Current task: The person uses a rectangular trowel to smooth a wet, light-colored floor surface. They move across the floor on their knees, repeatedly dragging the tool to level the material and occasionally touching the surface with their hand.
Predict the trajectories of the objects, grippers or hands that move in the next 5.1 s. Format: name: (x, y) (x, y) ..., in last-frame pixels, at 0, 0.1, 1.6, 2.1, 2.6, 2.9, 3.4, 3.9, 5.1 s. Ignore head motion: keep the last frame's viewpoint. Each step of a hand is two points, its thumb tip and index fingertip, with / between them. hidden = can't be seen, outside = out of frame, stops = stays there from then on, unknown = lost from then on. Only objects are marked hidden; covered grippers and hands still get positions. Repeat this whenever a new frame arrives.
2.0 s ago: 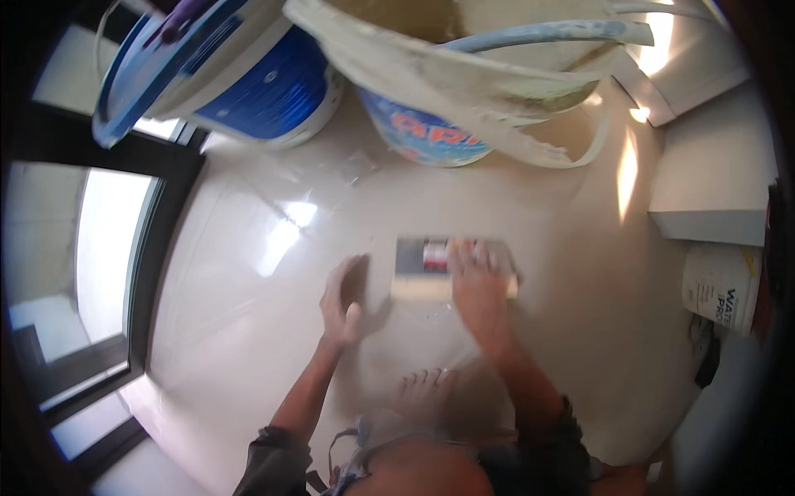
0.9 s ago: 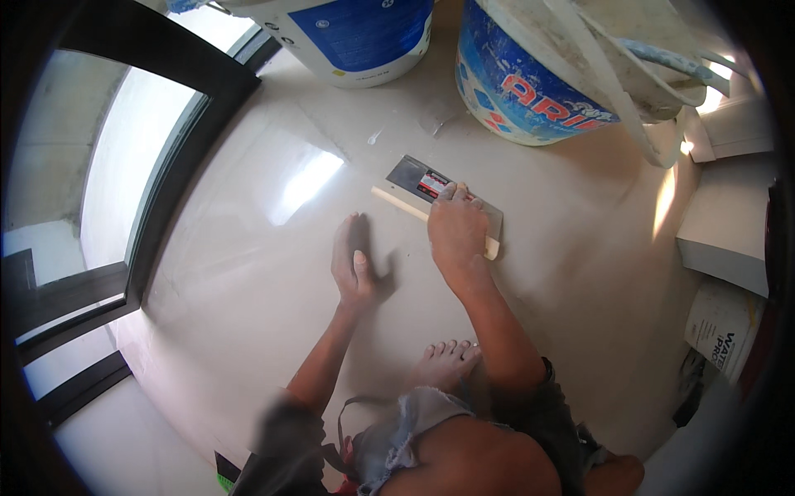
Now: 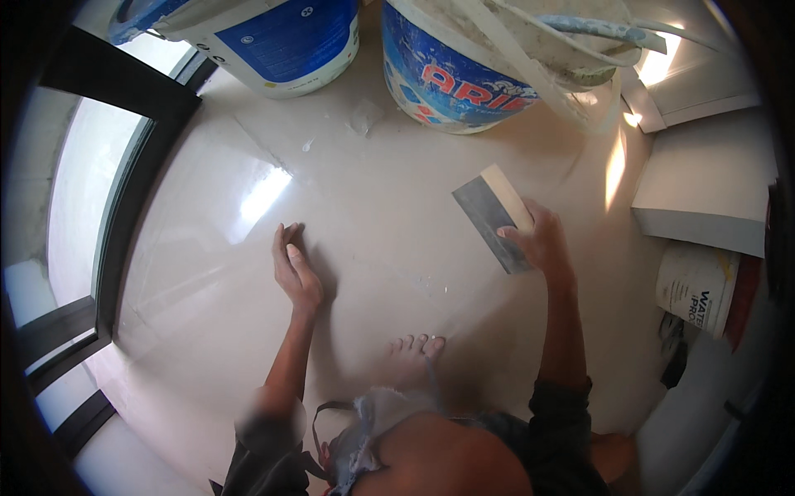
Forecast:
rectangular metal trowel with wooden handle: (497, 218) (494, 212) (430, 255) (439, 228) (468, 226) (464, 233) (430, 265) (406, 275) (436, 256)
left hand: (290, 246)/(279, 223) (293, 245)/(281, 223) (316, 246)/(294, 219) (316, 245)/(294, 220) (317, 244)/(298, 218) (316, 244)/(298, 219) (311, 238)/(296, 215) (306, 239)/(289, 214) (301, 240)/(283, 216)
right hand: (500, 230)/(513, 196) (492, 230)/(507, 194) (427, 267)/(458, 235) (428, 245)/(460, 213) (446, 246)/(480, 218) (444, 246)/(480, 221) (421, 273)/(445, 243) (394, 288)/(402, 251) (429, 256)/(439, 225)

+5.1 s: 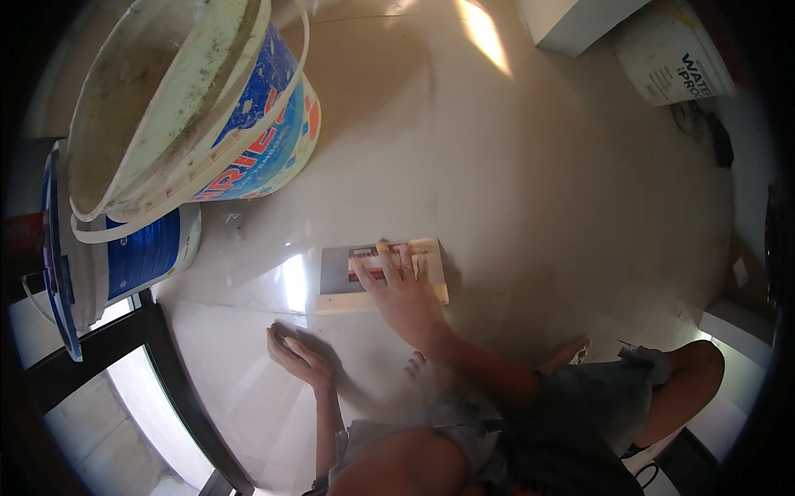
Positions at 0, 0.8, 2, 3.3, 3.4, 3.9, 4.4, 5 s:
rectangular metal trowel with wooden handle: (381, 274) (378, 227) (382, 193) (433, 130) (446, 106) (445, 67) (471, 51) (485, 66)
right hand: (378, 277)/(361, 250) (375, 240)/(354, 211) (395, 195)/(359, 177) (462, 123)/(447, 105) (464, 114)/(457, 100) (470, 72)/(474, 71) (494, 68)/(472, 47) (515, 74)/(483, 55)

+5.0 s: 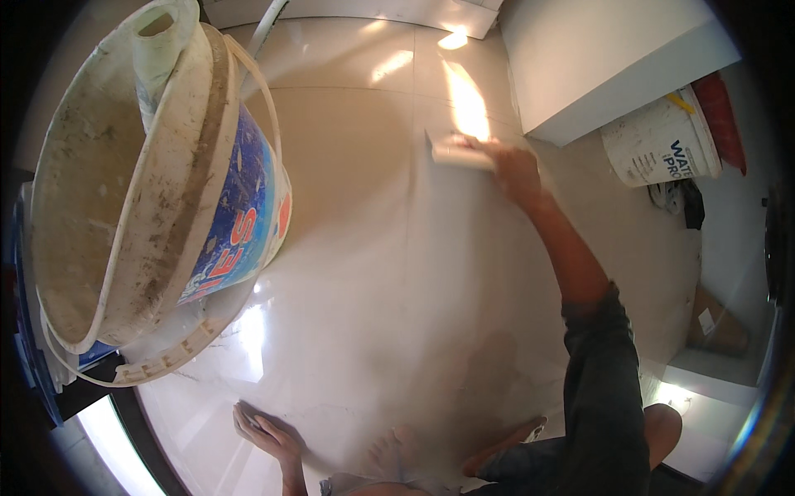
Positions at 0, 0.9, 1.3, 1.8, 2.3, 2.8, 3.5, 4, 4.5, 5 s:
rectangular metal trowel with wooden handle: (470, 153) (489, 129) (484, 240) (463, 188) (473, 171) (476, 171) (478, 250) (410, 336) (647, 332) outside
left hand: (257, 416)/(235, 406) (261, 412)/(240, 401) (261, 415)/(240, 403) (263, 413)/(242, 400) (265, 410)/(245, 397) (265, 410)/(245, 397) (262, 408)/(242, 395) (269, 405)/(245, 392) (444, 341)/(447, 306) (515, 383)/(535, 357)
right hand: (498, 163)/(469, 140) (510, 140)/(483, 128) (492, 224)/(468, 209) (477, 200)/(458, 174) (470, 173)/(489, 155) (461, 170)/(487, 160) (454, 263)/(486, 234) (408, 351)/(436, 317) (637, 341)/(660, 316) outside/(637, 492)

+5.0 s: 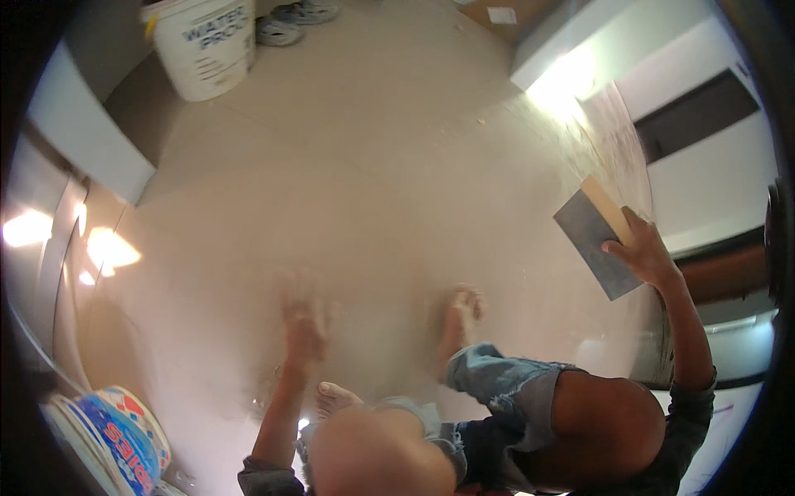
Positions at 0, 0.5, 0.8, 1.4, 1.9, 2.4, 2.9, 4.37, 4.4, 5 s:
rectangular metal trowel with wooden handle: (602, 237) (468, 263) (390, 256) (520, 220) (519, 210) (519, 243) (511, 272) (505, 151) (496, 154) (548, 178)
left hand: (324, 310)/(305, 278) (201, 238)/(179, 229) (255, 330)/(223, 313) (394, 372)/(358, 334) (516, 276)/(496, 257) (467, 254)/(459, 237) (438, 241)/(443, 209) (362, 150)/(356, 129) stops
right hand: (597, 244)/(610, 218) (467, 268)/(477, 249) (395, 268)/(403, 251) (512, 227)/(526, 221) (511, 217)/(526, 212) (520, 245)/(534, 243) (517, 273)/(532, 272) (491, 154)/(506, 153) (490, 158)/(506, 154) (536, 174)/(552, 179)

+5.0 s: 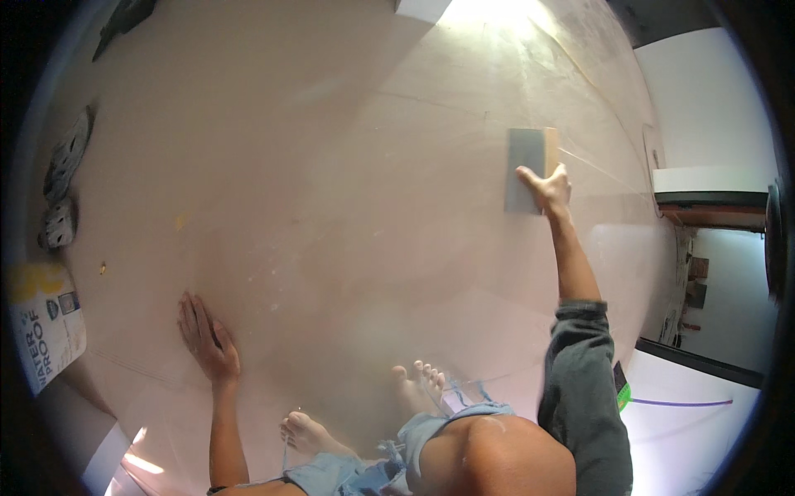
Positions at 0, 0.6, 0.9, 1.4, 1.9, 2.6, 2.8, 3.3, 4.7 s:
rectangular metal trowel with wooden handle: (532, 170) (494, 149) (453, 121) (415, 111) (422, 125) (436, 130) (429, 131) (402, 206) (392, 256)
right hand: (509, 173)/(539, 166) (480, 157)/(508, 146) (429, 133)/(459, 115) (405, 130)/(431, 101) (412, 139)/(444, 109) (419, 150)/(448, 120) (417, 151)/(446, 119) (412, 219)/(431, 199) (402, 268)/(383, 251)

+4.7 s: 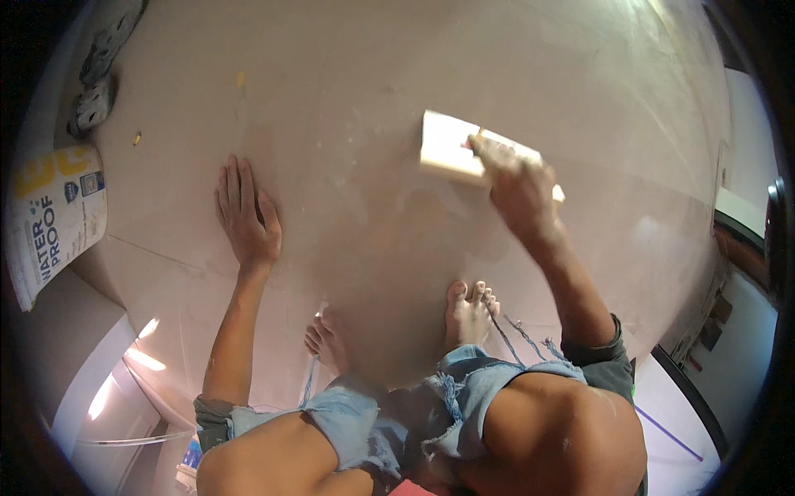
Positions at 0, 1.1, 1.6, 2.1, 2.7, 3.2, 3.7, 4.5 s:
rectangular metal trowel with wooden handle: (487, 157) (433, 173) (392, 192) (398, 199) (404, 192) (409, 230) (390, 193) (387, 151)
left hand: (261, 192)/(242, 160) (365, 237)/(333, 166) (353, 220)/(349, 185) (374, 223)/(371, 190) (377, 218)/(378, 186) (375, 227)/(373, 193) (362, 215)/(364, 185) (355, 179)/(355, 163)
right hand: (495, 174)/(478, 150) (424, 198)/(410, 165) (409, 207)/(399, 172) (426, 205)/(416, 177) (434, 205)/(426, 177) (424, 218)/(419, 189) (418, 200)/(412, 171) (416, 165)/(414, 141)

